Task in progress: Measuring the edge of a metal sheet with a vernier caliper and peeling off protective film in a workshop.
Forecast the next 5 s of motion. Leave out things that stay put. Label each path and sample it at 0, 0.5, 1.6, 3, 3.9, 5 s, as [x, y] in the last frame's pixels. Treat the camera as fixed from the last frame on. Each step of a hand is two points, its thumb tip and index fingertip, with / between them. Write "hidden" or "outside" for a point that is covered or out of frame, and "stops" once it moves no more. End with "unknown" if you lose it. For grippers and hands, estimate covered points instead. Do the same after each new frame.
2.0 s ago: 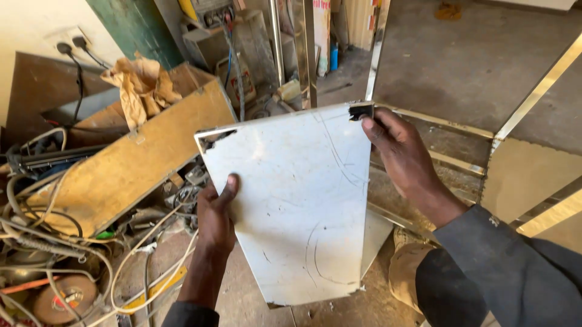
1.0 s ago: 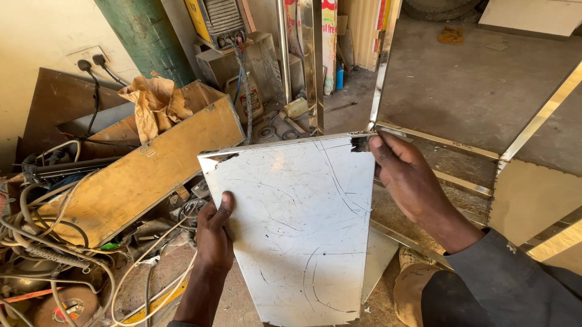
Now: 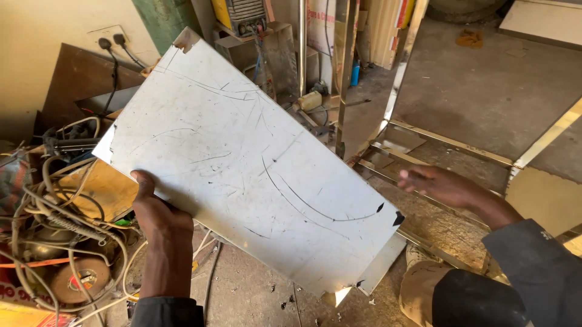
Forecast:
metal sheet with white protective film: [244, 171] [245, 176] outside outside outside outside
left hand: [136, 168]/[155, 162] [123, 173]/[137, 166] unknown
right hand: [406, 176]/[399, 178] [397, 172]/[387, 173] [460, 67]/[446, 97] [342, 161]/[348, 141] [313, 213]/[275, 139] [354, 178]/[320, 144]

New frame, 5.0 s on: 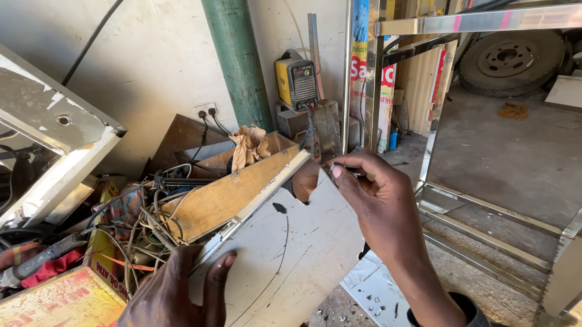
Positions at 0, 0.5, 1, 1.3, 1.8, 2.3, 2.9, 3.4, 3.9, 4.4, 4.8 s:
left hand: [227, 252]/[204, 256] [197, 256]/[183, 261] [225, 239]/[201, 255] [234, 236]/[206, 252] [238, 233]/[212, 250] [241, 233]/[211, 251] [244, 228]/[219, 244] [240, 224]/[214, 245] [238, 227]/[209, 250] [241, 227]/[213, 248] [245, 228]/[219, 247]
right hand: [335, 171]/[329, 164] [314, 204]/[310, 170] [323, 185]/[317, 173] [328, 182]/[326, 179] [332, 185]/[328, 174] [341, 180]/[339, 163] [350, 188]/[348, 183] [360, 187]/[345, 185] [329, 184]/[328, 167] [333, 183]/[338, 163] [342, 191]/[342, 188]

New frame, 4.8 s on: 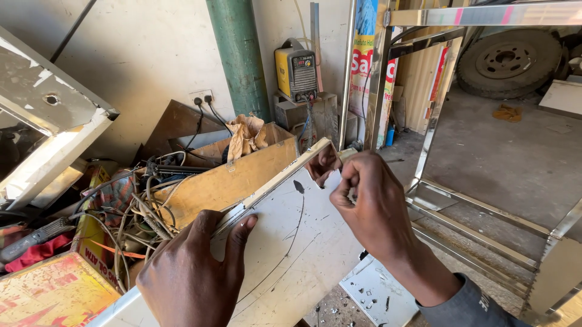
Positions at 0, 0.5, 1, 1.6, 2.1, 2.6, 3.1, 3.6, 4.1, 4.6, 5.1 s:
metal sheet with white protective film: [255, 268] [254, 267] [251, 268] [243, 270] [232, 267] [230, 269] [232, 266] [227, 275] [223, 262] [229, 260] [230, 261]
left hand: [250, 215]/[221, 234] [250, 214]/[221, 234] [245, 214]/[218, 236] [239, 216]/[212, 235] [251, 223]/[205, 223] [244, 219]/[201, 224] [243, 222]/[200, 222] [258, 230]/[214, 221] [202, 242]/[154, 236] [223, 247]/[170, 241] [224, 244]/[170, 244]
right hand: [350, 181]/[352, 177] [346, 170]/[341, 164] [354, 180]/[339, 180] [347, 198]/[345, 204] [330, 188]/[324, 189] [340, 207]/[333, 210] [348, 221]/[342, 234] [354, 225]/[349, 226] [343, 196]/[339, 182] [315, 183]/[313, 180] [314, 189]/[317, 176]

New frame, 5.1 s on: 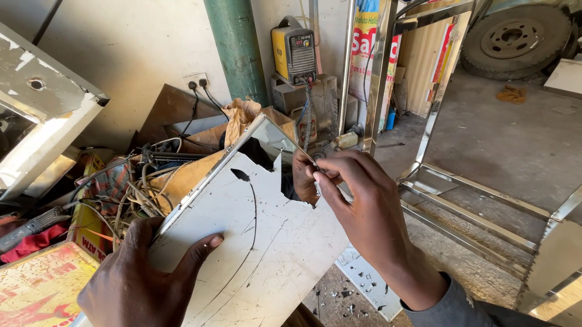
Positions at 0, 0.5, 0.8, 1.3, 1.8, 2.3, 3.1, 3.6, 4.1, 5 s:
metal sheet with white protective film: [227, 256] [230, 257] [231, 255] [229, 253] [240, 265] [241, 267] [243, 266] [245, 266] stops
left hand: [221, 237]/[163, 238] [228, 238]/[169, 233] [225, 236]/[166, 237] [215, 231]/[160, 227] [241, 233]/[187, 238] [247, 230]/[196, 231] [249, 231]/[197, 228] [249, 233]/[197, 231] [250, 233]/[198, 232] [249, 239]/[197, 235]
right hand: [317, 178]/[320, 164] [334, 177]/[341, 174] [324, 178]/[326, 169] [350, 176]/[347, 175] [314, 164]/[316, 147] [313, 164]/[318, 153] [325, 161]/[325, 147] [339, 159]/[336, 143] [333, 168]/[324, 159] [322, 172]/[329, 156]

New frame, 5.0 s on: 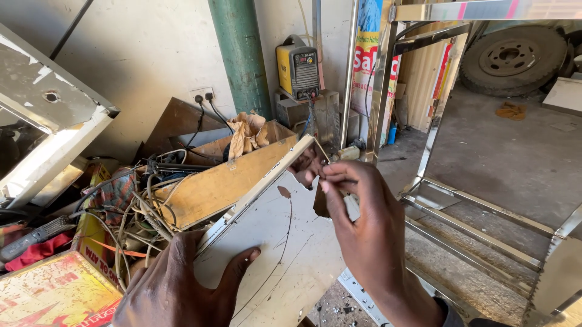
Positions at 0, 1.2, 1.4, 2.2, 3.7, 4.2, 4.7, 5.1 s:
left hand: [254, 248]/[204, 243] [253, 250]/[213, 251] [258, 252]/[215, 253] [261, 246]/[214, 245] [266, 242]/[217, 238] [268, 238]/[219, 232] [268, 239]/[219, 231] [267, 236]/[217, 240]
right hand: [325, 183]/[332, 169] [326, 186]/[332, 180] [333, 192]/[332, 187] [338, 194]/[338, 194] [330, 201]/[336, 183] [337, 213]/[330, 210] [332, 207]/[332, 206] [307, 215]/[323, 188]

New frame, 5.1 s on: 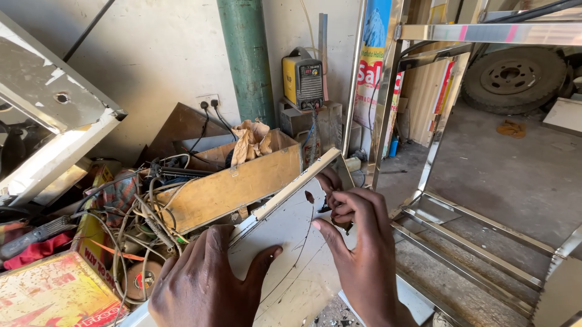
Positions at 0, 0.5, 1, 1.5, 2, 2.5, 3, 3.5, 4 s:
metal sheet with white protective film: [268, 280] [271, 280] [273, 277] [277, 273] [276, 273] [269, 263] [275, 266] [270, 263] [271, 264]
left hand: [277, 239]/[229, 241] [276, 240]/[229, 236] [281, 238]/[239, 232] [292, 234]/[248, 228] [292, 235]/[252, 229] [285, 225]/[241, 218] [287, 231]/[247, 223] [284, 225]/[240, 218] [283, 226]/[239, 220]
right hand: [318, 220]/[334, 195] [328, 213]/[328, 220] [336, 214]/[340, 205] [342, 211]/[352, 200] [338, 207]/[357, 199] [343, 214]/[344, 194] [338, 210]/[340, 211] [327, 217]/[339, 187] [338, 210]/[333, 207]

